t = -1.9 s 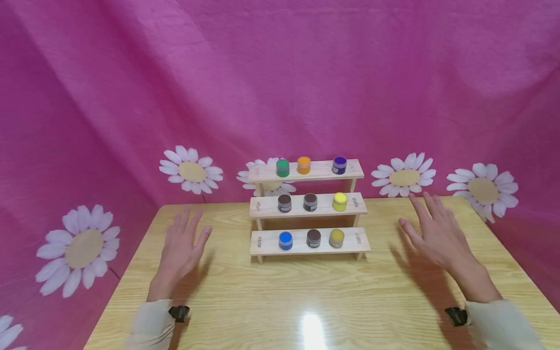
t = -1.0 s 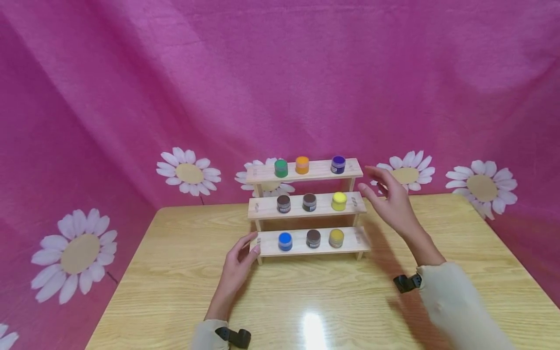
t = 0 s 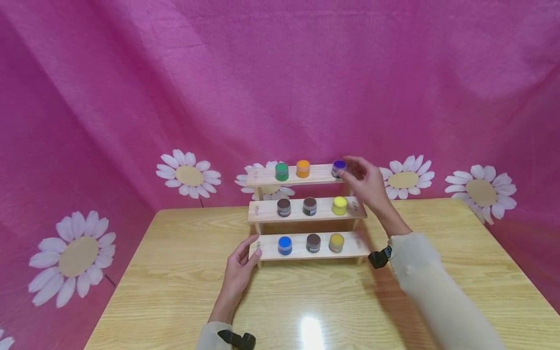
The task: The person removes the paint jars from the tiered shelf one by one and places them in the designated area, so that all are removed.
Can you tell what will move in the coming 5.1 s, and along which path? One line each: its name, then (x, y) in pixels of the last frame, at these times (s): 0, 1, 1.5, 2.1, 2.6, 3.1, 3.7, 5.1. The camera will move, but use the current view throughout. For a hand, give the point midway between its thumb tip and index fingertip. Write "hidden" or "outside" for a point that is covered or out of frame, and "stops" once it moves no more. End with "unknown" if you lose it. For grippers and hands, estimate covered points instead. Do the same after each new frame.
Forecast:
purple paint jar: (339, 168) (367, 179) (387, 202) (383, 220) (379, 228) stops
right hand: (341, 165) (370, 177) (387, 199) (384, 215) (379, 222) (379, 225) (387, 218) (327, 168)

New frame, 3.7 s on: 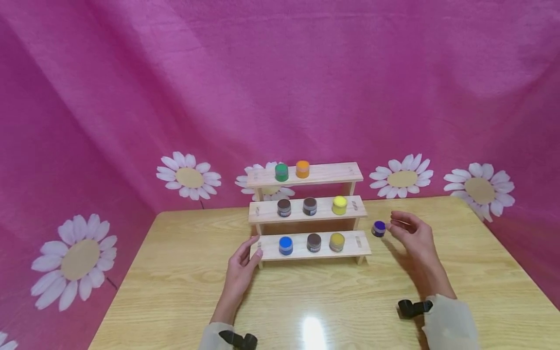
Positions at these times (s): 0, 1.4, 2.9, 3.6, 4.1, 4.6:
orange paint jar: (302, 169) (302, 169) (309, 170) (332, 170) (363, 182) (387, 200)
right hand: (387, 217) (327, 168) (311, 167) (333, 168) (362, 179) (386, 196)

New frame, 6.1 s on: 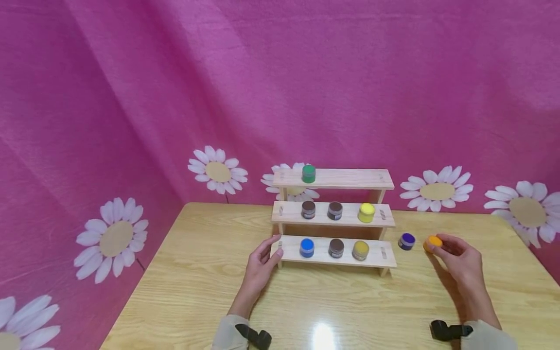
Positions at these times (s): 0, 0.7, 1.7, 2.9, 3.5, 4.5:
green paint jar: (308, 174) (308, 174) (308, 173) (350, 184) (407, 214) (458, 236)
right hand: (427, 237) (419, 213) (312, 171) (354, 183) (408, 211) (456, 231)

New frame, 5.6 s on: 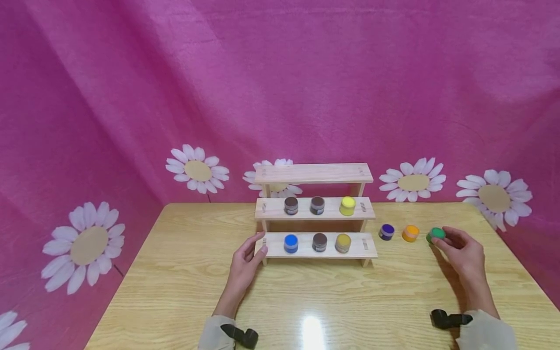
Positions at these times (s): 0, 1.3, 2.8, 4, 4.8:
bright yellow paint jar: (347, 206) (347, 206) (348, 205) (380, 223) (392, 246)
right hand: (432, 231) (403, 210) (350, 202) (379, 219) (391, 241)

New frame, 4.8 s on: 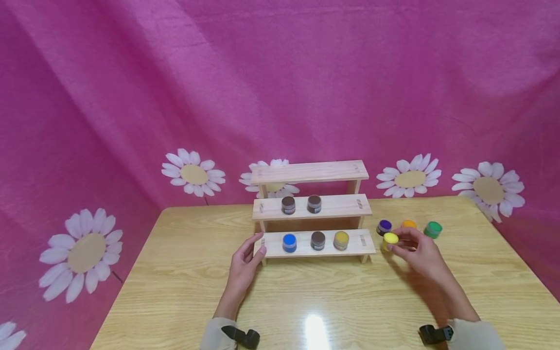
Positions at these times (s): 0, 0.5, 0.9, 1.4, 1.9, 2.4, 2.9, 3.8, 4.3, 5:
dark brown paint jar: (314, 204) (314, 204) (314, 204) (314, 204) (314, 204) (314, 204) (314, 204) (328, 206) (353, 215) (397, 223)
right hand: (388, 237) (388, 242) (390, 243) (393, 229) (370, 225) (341, 209) (318, 200) (328, 204) (353, 212) (394, 220)

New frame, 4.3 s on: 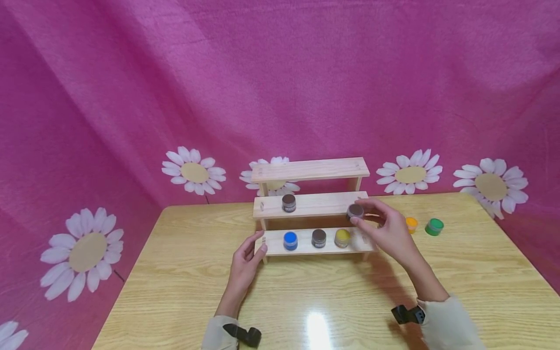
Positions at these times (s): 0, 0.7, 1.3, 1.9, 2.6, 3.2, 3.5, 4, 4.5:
dark brown paint jar: (354, 213) (398, 221) (416, 227) (414, 240) stops
right hand: (354, 210) (396, 218) (414, 223) (411, 235) (413, 237) (402, 222) (383, 219) (345, 206) (318, 201)

